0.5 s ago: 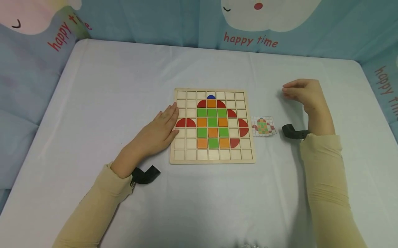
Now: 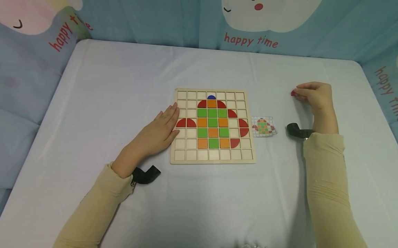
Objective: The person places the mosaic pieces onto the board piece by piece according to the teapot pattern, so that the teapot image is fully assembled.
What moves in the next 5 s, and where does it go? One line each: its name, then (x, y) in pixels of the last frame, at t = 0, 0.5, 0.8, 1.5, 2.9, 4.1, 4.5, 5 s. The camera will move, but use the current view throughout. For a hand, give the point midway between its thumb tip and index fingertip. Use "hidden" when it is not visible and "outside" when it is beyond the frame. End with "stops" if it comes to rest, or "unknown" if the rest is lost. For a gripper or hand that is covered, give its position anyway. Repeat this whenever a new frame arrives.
red quarter-circle mosaic piece: (294, 93) (294, 92) (292, 94) (290, 96) (233, 107) (193, 131) stops
right hand: (293, 87) (292, 90) (287, 92) (283, 96) (229, 105) (189, 130) stops

